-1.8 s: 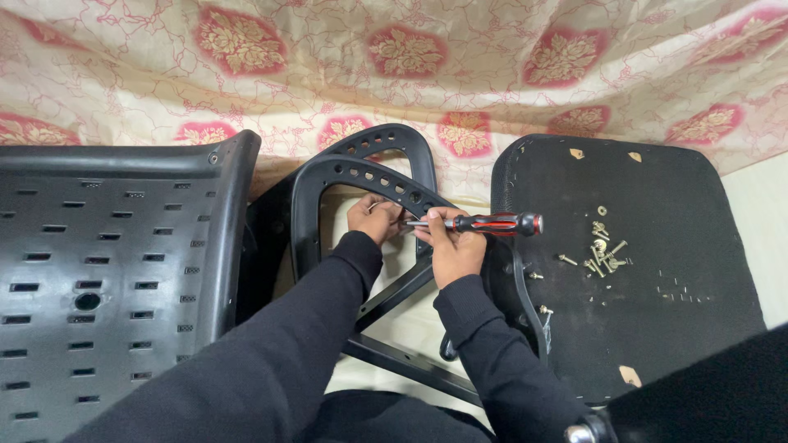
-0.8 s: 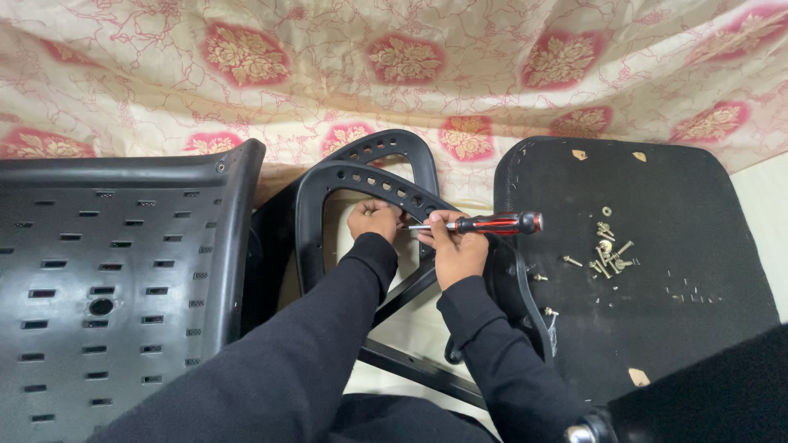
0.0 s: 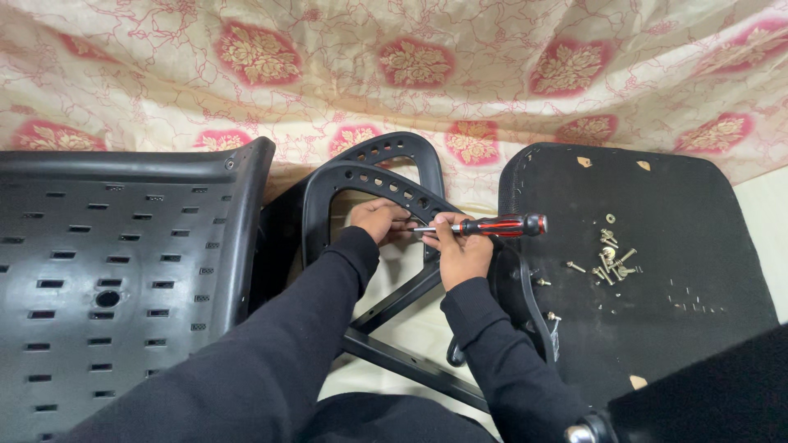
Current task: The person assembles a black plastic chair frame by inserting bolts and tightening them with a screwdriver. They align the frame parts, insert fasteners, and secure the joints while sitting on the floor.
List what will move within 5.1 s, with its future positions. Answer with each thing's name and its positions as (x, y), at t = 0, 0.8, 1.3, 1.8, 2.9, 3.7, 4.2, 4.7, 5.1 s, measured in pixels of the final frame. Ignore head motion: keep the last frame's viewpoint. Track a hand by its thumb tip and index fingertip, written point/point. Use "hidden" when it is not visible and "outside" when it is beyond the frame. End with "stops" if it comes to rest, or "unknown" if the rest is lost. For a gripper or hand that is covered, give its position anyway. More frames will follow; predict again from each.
red and black screwdriver: (488, 226) (486, 226) (487, 225) (487, 225) (481, 184) (397, 185) (395, 186) (394, 194) (402, 204)
right hand: (440, 219)/(438, 218) (436, 222)/(435, 219) (438, 220)/(436, 219) (438, 220)/(436, 219) (451, 209)/(444, 206) (404, 211)/(415, 205) (407, 209)/(414, 203) (413, 217)/(418, 213) (420, 231)/(424, 211)

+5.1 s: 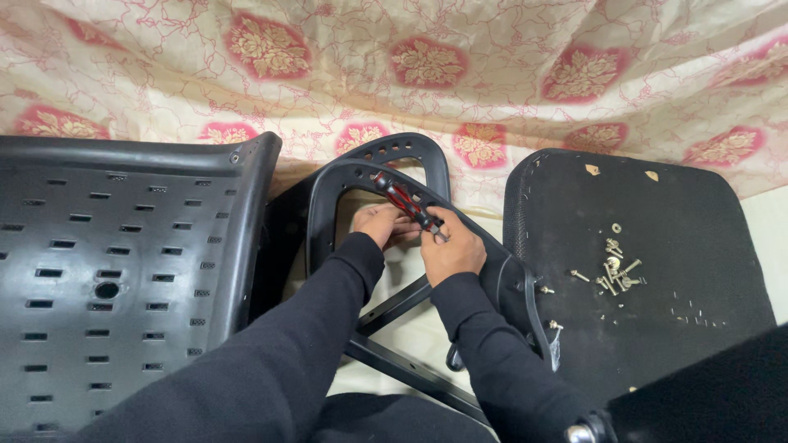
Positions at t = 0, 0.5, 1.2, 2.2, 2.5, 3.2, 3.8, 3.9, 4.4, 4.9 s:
red and black screwdriver: (409, 204) (397, 207) (392, 207) (392, 207) (391, 205) (414, 186) (422, 178) stops
right hand: (426, 232)/(431, 213) (421, 222)/(420, 209) (422, 222)/(418, 210) (419, 222)/(418, 208) (417, 218)/(416, 210) (428, 211)/(442, 206) stops

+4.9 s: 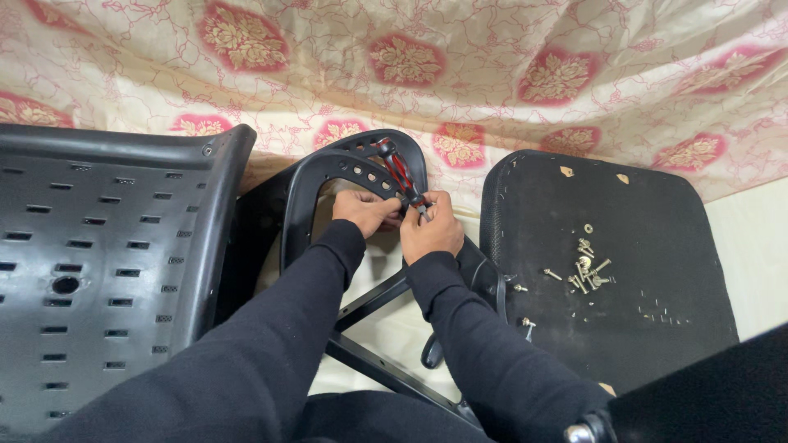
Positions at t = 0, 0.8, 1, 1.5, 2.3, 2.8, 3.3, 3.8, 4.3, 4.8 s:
right hand: (414, 204)/(423, 205) (413, 205)/(423, 203) (413, 206)/(423, 204) (412, 205)/(421, 204) (409, 203)/(421, 201) (398, 201)/(412, 207) (393, 203)/(411, 202) (395, 196)/(410, 207) (399, 195)/(412, 209) (397, 202)/(407, 206)

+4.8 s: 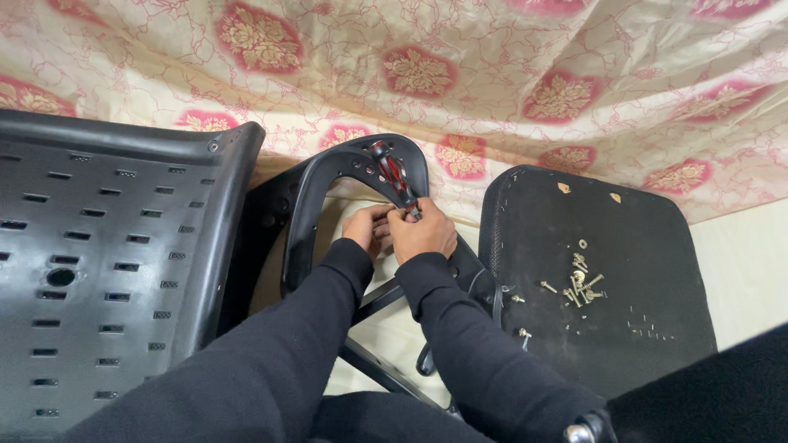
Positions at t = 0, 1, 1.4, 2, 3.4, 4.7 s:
red and black screwdriver: (396, 181) (407, 194) (525, 206) (593, 271) (569, 213) (586, 277)
black chair side frame with holes: (387, 186) (387, 193) (429, 208) (430, 212) (423, 209) (455, 211)
left hand: (385, 207)/(395, 207) (393, 214)/(396, 209) (422, 217)/(405, 211) (430, 231)/(426, 222) (439, 273)/(434, 262) (476, 260)/(463, 245)
right hand: (400, 210)/(409, 214) (413, 220)/(428, 219) (523, 233)/(534, 232) (587, 297)/(601, 300) (565, 241)/(547, 246) (555, 273)/(565, 259)

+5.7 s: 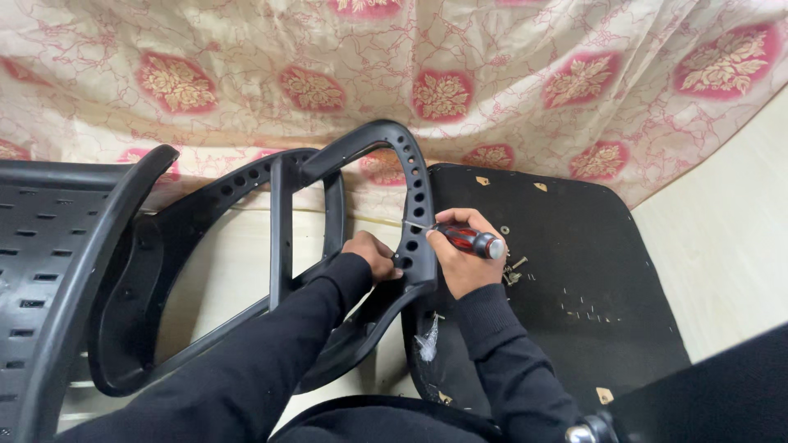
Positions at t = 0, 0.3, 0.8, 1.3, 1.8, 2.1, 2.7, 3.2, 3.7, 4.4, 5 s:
red and black screwdriver: (459, 236) (455, 234) (443, 222) (422, 220) (430, 220) (419, 221) (416, 222) (415, 221) (409, 223) (403, 235) (404, 241)
black chair side frame with holes: (416, 212) (429, 214) (424, 209) (414, 207) (418, 206) (408, 220) (407, 229) (407, 233) (402, 238) (401, 251) (399, 251)
left hand: (400, 272)/(388, 258) (402, 285)/(396, 268) (402, 278)/(398, 259) (403, 272)/(398, 264) (404, 284)/(389, 274) (397, 296)/(386, 288) (395, 294)/(385, 286) (396, 296)/(383, 291) (342, 324)/(363, 310) (335, 286)/(352, 280) (368, 288)/(378, 272)
right hand: (431, 234)/(441, 223) (430, 235)/(460, 218) (419, 226)/(451, 208) (399, 232)/(421, 205) (419, 226)/(436, 179) (403, 220)/(416, 182) (408, 213)/(418, 181) (407, 212)/(417, 181) (399, 217)/(408, 184) (401, 223)/(397, 200) (402, 219)/(413, 215)

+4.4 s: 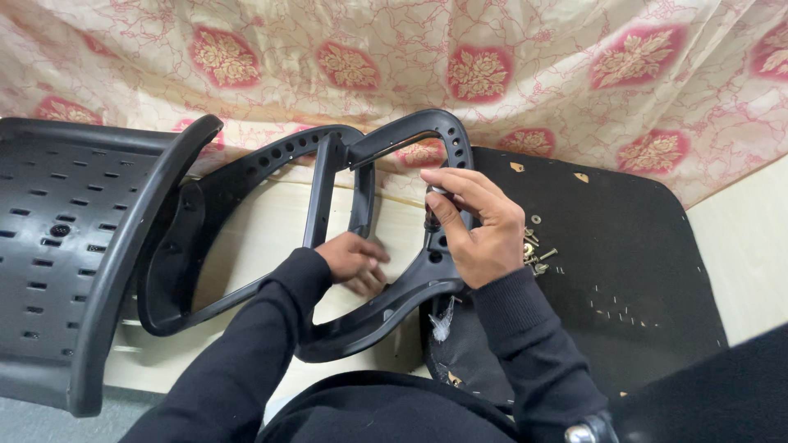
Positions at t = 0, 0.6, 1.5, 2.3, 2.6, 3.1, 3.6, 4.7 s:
red and black screwdriver: (433, 209) (435, 217) (438, 216) (451, 201) (452, 200) (455, 200) (463, 208) (441, 204)
black chair side frame with holes: (438, 234) (435, 233) (443, 234) (450, 226) (447, 226) (447, 228) (454, 217) (459, 224)
left hand: (371, 262)/(388, 258) (402, 266)/(413, 252) (332, 228)/(322, 208) (440, 253)/(437, 237) (438, 252)/(431, 251) (437, 254)/(427, 247) (429, 258)/(426, 250) (436, 256)/(433, 251)
right hand: (432, 197)/(429, 174) (434, 194)/(445, 191) (442, 199)/(449, 184) (445, 206)/(455, 180) (443, 208)/(454, 180) (444, 206)/(457, 185) (465, 199)/(479, 182) (424, 208)/(436, 195)

